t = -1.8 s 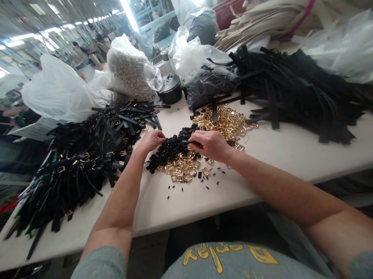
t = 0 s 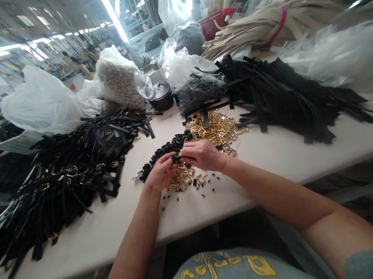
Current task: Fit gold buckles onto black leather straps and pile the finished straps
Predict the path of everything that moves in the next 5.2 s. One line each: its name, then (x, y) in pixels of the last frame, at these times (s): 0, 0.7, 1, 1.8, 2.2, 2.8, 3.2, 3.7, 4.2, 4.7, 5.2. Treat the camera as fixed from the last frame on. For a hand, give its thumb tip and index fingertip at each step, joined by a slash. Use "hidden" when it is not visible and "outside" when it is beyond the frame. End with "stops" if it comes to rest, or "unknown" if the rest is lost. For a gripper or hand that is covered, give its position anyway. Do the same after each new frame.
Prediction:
black leather strap: (196, 155) (194, 154) (195, 155) (198, 152) (195, 152) (197, 155) (197, 151) (197, 153) (201, 142) (203, 144) (202, 146)
gold buckle: hidden hidden hidden hidden hidden hidden hidden hidden hidden (201, 173) (174, 156)
left hand: (172, 160)/(172, 154) (172, 158)/(171, 156) (172, 156)/(173, 155) (183, 159)/(180, 155) (184, 159)/(182, 157) (177, 159)/(173, 159) (177, 156)/(174, 156) (176, 156)/(171, 156) (202, 181)/(198, 175) (201, 181)/(202, 179) (175, 151)/(172, 153)
right hand: (179, 158)/(183, 160) (179, 158)/(181, 160) (179, 159)/(181, 160) (179, 152)/(173, 145) (179, 152)/(174, 146) (185, 158)/(191, 161) (180, 159)/(179, 154) (180, 156)/(181, 154) (187, 141)/(187, 141) (184, 146)/(185, 145) (184, 145)/(185, 144)

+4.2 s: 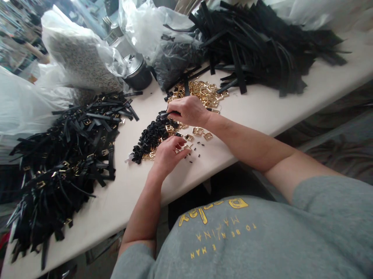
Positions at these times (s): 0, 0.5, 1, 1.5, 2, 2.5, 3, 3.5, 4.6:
black leather strap: (184, 113) (186, 116) (185, 118) (179, 124) (179, 126) (179, 124) (180, 122) (180, 123) (173, 126)
gold buckle: hidden (188, 143) (159, 131) (150, 127) (155, 130) (153, 128) (157, 129) stops
left hand: (188, 150)/(185, 145) (189, 151)/(189, 148) (158, 126)/(156, 130) (145, 125)/(145, 129) (149, 125)/(151, 127) (150, 129)/(156, 134) (154, 128)/(155, 132) (159, 128)/(154, 125) (155, 128)/(153, 131)
right hand: (169, 114)/(169, 115) (167, 120)/(169, 119) (166, 119)/(168, 118) (164, 131)/(166, 130) (162, 129)/(164, 129) (162, 127)/(164, 126) (162, 127)/(166, 127) (163, 128)/(167, 127) (165, 130)/(167, 130)

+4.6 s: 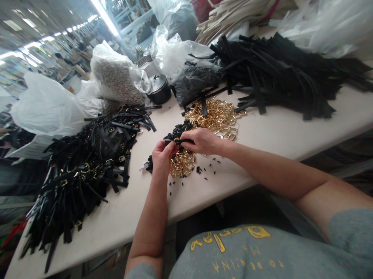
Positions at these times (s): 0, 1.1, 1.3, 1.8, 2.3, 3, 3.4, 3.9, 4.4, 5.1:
black leather strap: (190, 141) (185, 143) (186, 142) (189, 142) (189, 141) (187, 141) (188, 141) (189, 142) (186, 143) (178, 136)
left hand: (174, 142)/(170, 143) (178, 143)/(173, 145) (178, 141)/(172, 143) (180, 141)/(176, 144) (181, 142)/(176, 144) (179, 144)/(174, 144) (181, 142)/(174, 144) (179, 144)/(178, 140) (181, 146)/(179, 144) (178, 143)/(177, 142)
right hand: (183, 144)/(184, 144) (182, 146)/(185, 147) (182, 146)/(186, 148) (185, 143)/(190, 146) (186, 144)/(191, 147) (185, 145)/(187, 149) (185, 144)/(190, 147) (185, 145)/(191, 149) (185, 142)/(194, 143) (180, 147)/(180, 144)

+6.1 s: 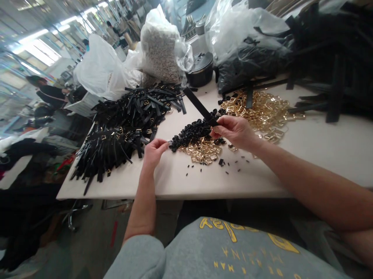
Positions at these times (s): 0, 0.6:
black leather strap: (202, 109) (199, 116)
left hand: (169, 144)/(167, 145) (178, 139)/(175, 137)

